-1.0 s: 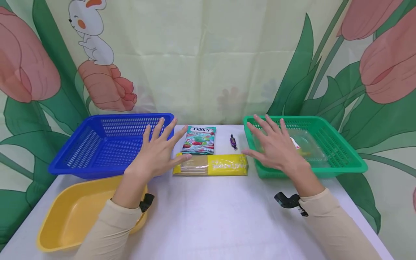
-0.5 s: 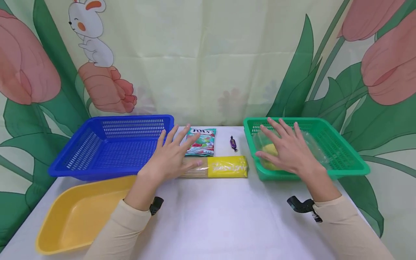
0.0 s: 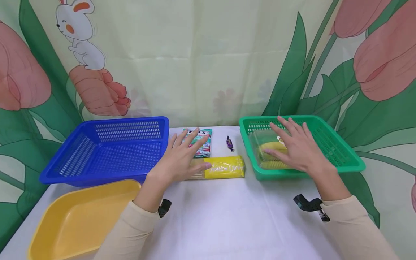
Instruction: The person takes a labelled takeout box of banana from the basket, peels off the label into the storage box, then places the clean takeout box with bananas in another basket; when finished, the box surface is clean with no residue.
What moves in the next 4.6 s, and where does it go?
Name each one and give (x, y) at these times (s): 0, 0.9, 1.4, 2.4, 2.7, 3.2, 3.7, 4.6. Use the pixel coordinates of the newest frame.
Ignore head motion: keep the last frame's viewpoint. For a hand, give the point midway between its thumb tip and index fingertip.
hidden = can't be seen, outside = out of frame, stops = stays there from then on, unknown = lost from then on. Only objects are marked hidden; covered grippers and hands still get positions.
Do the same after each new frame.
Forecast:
clear plastic takeout box of bananas: (285, 149) (285, 149) (285, 149) (285, 149) (285, 149) (285, 149) (284, 148) (297, 137)
white banana label sticker: (281, 139) (281, 139) (281, 139) (281, 139) (281, 139) (281, 139) (287, 141) (298, 128)
left hand: (212, 150) (234, 154) (248, 159) (263, 159) (262, 159) (260, 158) (260, 158) (257, 154)
right hand: (272, 138) (290, 141) (298, 139) (305, 138) (305, 138) (307, 136) (314, 134) (331, 120)

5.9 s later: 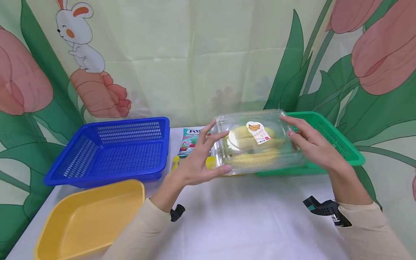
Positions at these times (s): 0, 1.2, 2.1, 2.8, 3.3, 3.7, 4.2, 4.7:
clear plastic takeout box of bananas: (255, 142) (221, 168) (212, 193) (209, 193) stops
white banana label sticker: (258, 132) (223, 157) (213, 181) (210, 183) stops
left hand: (232, 151) (196, 176) (186, 198) (185, 199) (186, 199) (192, 192) (213, 188) (219, 191)
right hand: (287, 125) (251, 166) (243, 191) (240, 192) (233, 190) stops

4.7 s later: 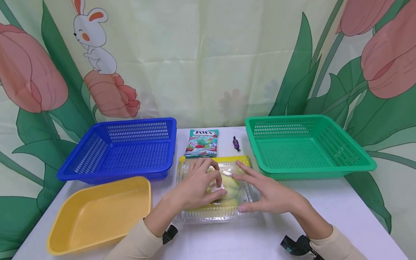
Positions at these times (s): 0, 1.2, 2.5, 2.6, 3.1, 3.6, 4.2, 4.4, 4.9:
white banana label sticker: (215, 184) (211, 181) (166, 165) (164, 167) (132, 164) (108, 173) (103, 192) (104, 196) (106, 208)
left hand: (224, 191) (220, 183) (159, 172) (155, 173) (125, 172) (100, 179) (94, 198) (98, 202) (101, 216)

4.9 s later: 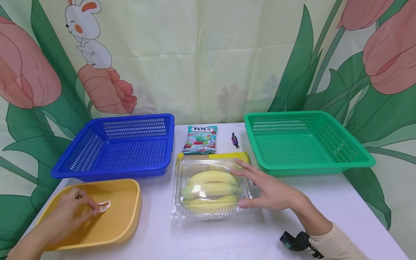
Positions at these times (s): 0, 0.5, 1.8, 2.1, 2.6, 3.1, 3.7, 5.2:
left hand: (98, 215) (104, 218) (112, 205) (110, 206) (111, 206) (111, 206) (125, 193) (192, 185)

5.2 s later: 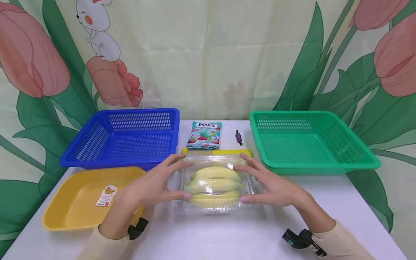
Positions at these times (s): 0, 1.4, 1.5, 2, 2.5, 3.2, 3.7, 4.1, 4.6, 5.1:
clear plastic takeout box of bananas: (214, 183) (213, 182) (213, 182) (217, 173) (217, 160) (192, 136) (169, 128) (150, 123) (135, 126) (130, 132)
left hand: (195, 180) (197, 188) (196, 188) (197, 181) (197, 171) (172, 146) (147, 138) (127, 134) (109, 136) (105, 137)
right hand: (240, 184) (240, 184) (240, 184) (244, 177) (244, 166) (221, 142) (197, 134) (179, 127) (165, 128) (158, 136)

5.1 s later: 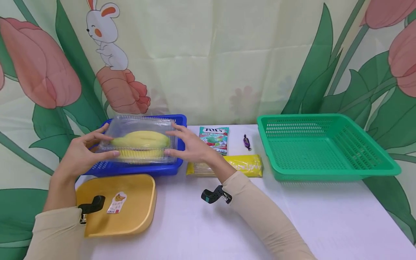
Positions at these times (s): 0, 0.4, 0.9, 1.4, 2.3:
clear plastic takeout box of bananas: (139, 140) (142, 143) (142, 147) (144, 147) (148, 147)
left hand: (115, 146) (118, 150) (120, 154) (125, 150) (129, 151)

